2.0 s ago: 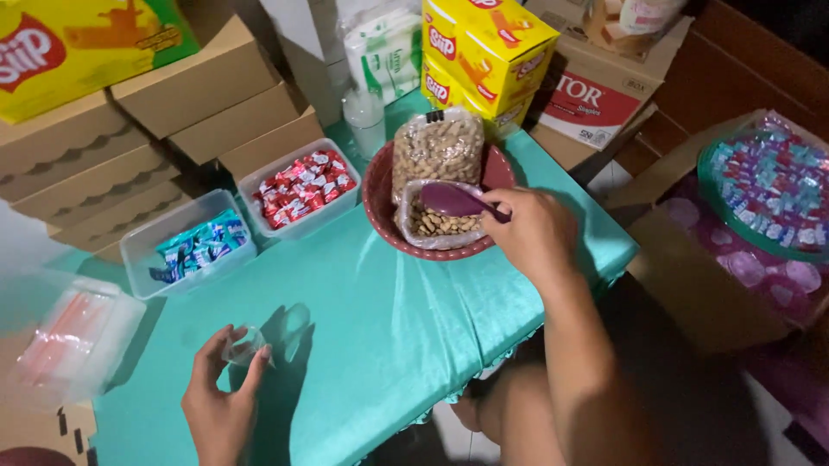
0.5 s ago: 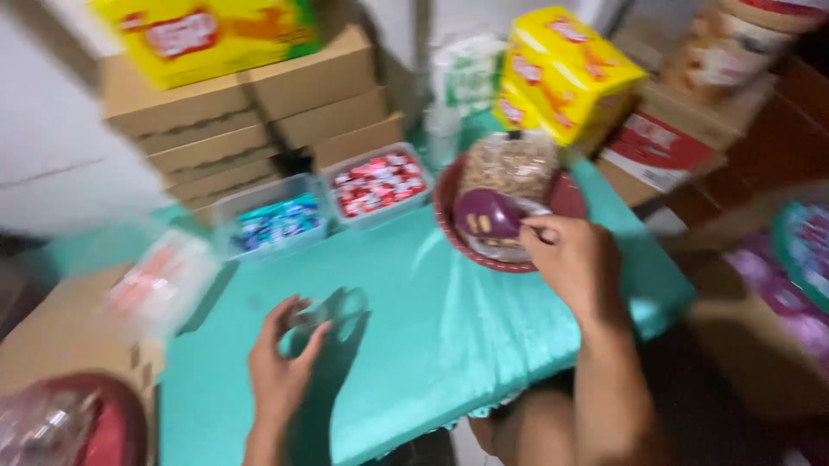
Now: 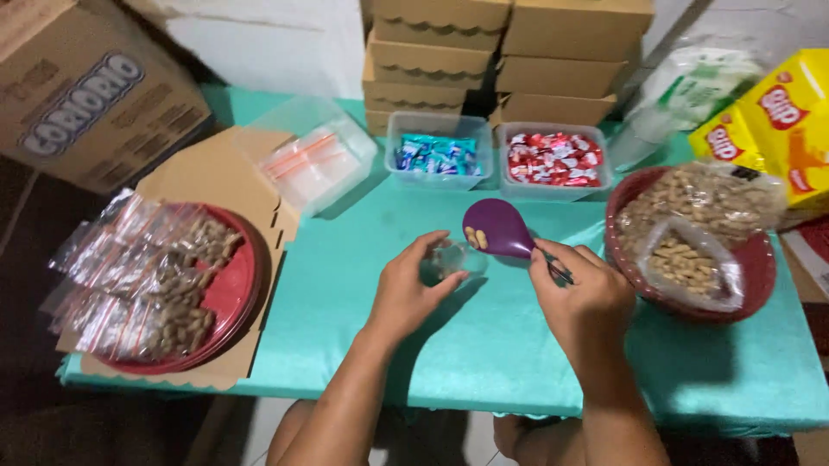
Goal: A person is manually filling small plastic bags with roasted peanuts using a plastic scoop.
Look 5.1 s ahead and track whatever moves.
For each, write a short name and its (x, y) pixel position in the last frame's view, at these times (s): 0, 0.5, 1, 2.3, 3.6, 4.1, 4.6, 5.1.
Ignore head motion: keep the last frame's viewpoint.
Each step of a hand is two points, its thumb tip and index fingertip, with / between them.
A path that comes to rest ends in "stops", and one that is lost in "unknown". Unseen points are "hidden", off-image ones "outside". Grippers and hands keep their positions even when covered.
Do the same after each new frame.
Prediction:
purple plastic scoop: (503, 230) (474, 240) (572, 217) (714, 267) (701, 268) (691, 269) (678, 265) (679, 266)
right hand: (543, 253)/(534, 243) (510, 255)/(507, 245) (601, 241)/(610, 231) (736, 297)/(740, 282) (733, 294)/(728, 282) (725, 297)/(721, 282) (710, 291)/(702, 276) (714, 292)/(700, 283)

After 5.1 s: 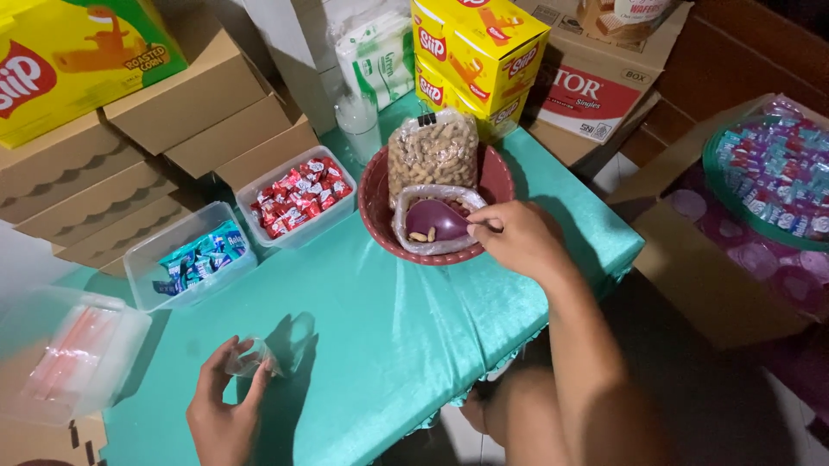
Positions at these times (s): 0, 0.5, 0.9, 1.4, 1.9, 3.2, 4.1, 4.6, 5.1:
purple plastic scoop: (440, 221) (452, 205) (388, 216) (243, 322) (253, 312) (445, 216) (451, 205) (367, 236) (242, 341)
left hand: (268, 363)/(238, 339) (273, 365)/(241, 339) (281, 360)/(243, 334) (274, 362)/(234, 334) (267, 361)/(230, 334) (261, 365)/(235, 343) (262, 367)/(235, 341) (288, 363)/(248, 334) (269, 377)/(230, 350)
right hand: (471, 227)/(467, 221) (487, 213)/(484, 210) (426, 221)/(425, 214) (285, 317)/(269, 310) (290, 309)/(277, 299) (472, 228)/(465, 210) (478, 212)/(479, 212) (402, 243)/(400, 232) (283, 339)/(270, 332)

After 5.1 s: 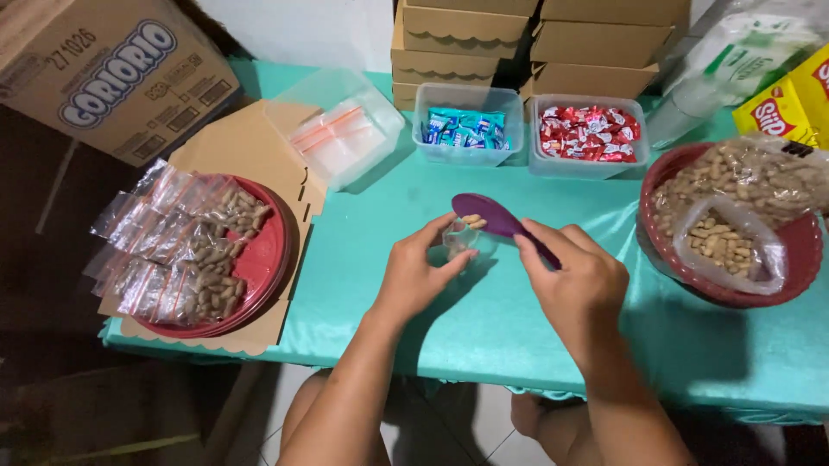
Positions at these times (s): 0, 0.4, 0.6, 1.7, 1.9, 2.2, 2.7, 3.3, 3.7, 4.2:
purple plastic scoop: (492, 217) (493, 217) (506, 215) (736, 245) (720, 237) (711, 239) (722, 242) (664, 218) (527, 209) (505, 216)
left hand: (471, 258)/(456, 216) (472, 253)/(457, 215) (474, 250)/(459, 215) (451, 232)/(448, 212) (457, 228)/(451, 211) (451, 231)/(445, 207) (464, 243)/(454, 210) (475, 253)/(466, 216) (482, 256)/(470, 212) (479, 249)/(468, 213)
right hand: (524, 240)/(523, 227) (522, 239)/(523, 223) (537, 237)/(536, 219) (755, 277)/(763, 263) (747, 270)/(745, 250) (738, 267)/(731, 250) (756, 268)/(743, 259) (700, 248)/(695, 236) (561, 238)/(558, 220) (540, 239)/(537, 222)

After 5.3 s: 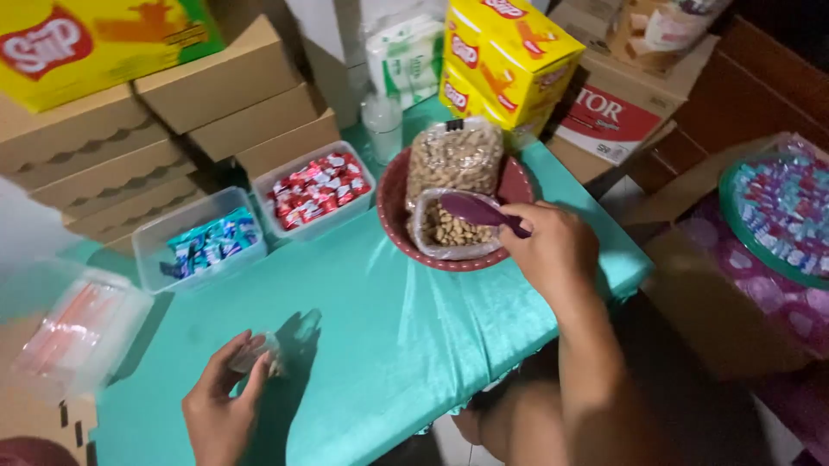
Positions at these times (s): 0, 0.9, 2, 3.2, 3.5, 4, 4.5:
purple plastic scoop: (475, 210) (463, 223) (297, 283) (390, 212) (454, 205) (467, 234) (463, 234)
right hand: (508, 229)/(502, 208) (494, 229)/(490, 226) (339, 288)/(328, 279) (421, 231)/(422, 211) (483, 228)/(488, 212) (494, 239)/(524, 262) (493, 238)/(509, 259)

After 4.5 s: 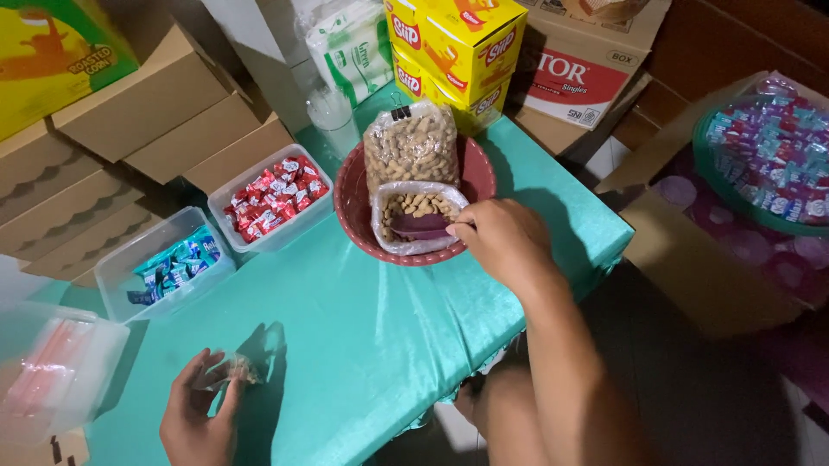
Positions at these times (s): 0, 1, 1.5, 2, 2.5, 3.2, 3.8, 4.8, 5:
purple plastic scoop: (424, 227) (425, 226) (423, 217) (421, 218) (286, 282) (210, 354) (262, 281) (432, 207) (432, 209)
left hand: (242, 376)/(208, 352) (239, 378)/(206, 356) (235, 379)/(207, 354) (239, 378)/(210, 354) (264, 373)/(219, 345) (243, 375)/(206, 351) (250, 372)/(209, 348) (241, 373)/(215, 352) (242, 373)/(214, 355)
right hand: (454, 227)/(473, 247) (455, 226)/(457, 223) (451, 222)/(454, 225) (454, 229)/(460, 225) (333, 295)/(328, 282) (258, 347)/(242, 344) (302, 292)/(297, 274) (461, 217)/(461, 206) (463, 215)/(463, 207)

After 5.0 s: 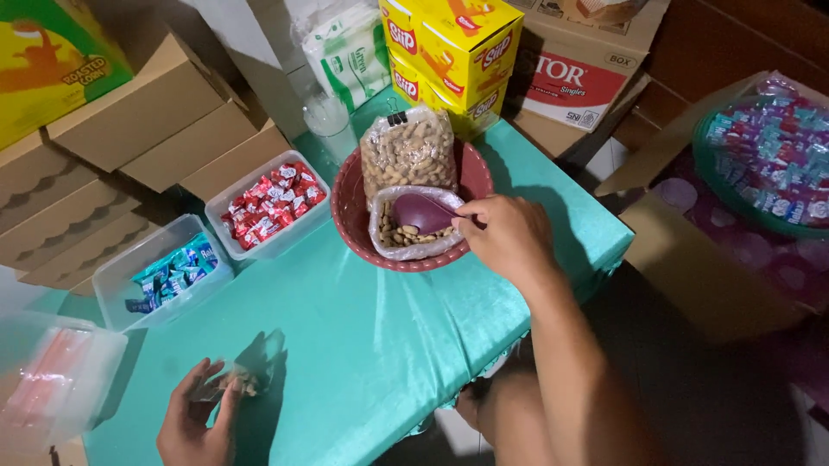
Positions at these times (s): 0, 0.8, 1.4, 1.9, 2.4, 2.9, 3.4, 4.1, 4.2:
purple plastic scoop: (426, 214) (400, 216) (233, 322) (208, 356) (280, 268) (432, 201) (450, 208) stops
small clear plastic bag: (228, 383) (228, 382) (219, 382) (208, 390) (222, 383) stops
left hand: (237, 381)/(208, 363) (245, 386)/(212, 360) (244, 384)/(200, 358) (231, 389)/(188, 363) (247, 383)/(211, 360) (237, 383)/(215, 363) stops
right hand: (457, 220)/(458, 211) (436, 226)/(442, 221) (282, 325)/(273, 320) (251, 357)/(238, 345) (325, 279)/(319, 267) (464, 214)/(469, 197) (479, 217)/(483, 203) (472, 218)/(477, 208) (481, 217)/(487, 210)

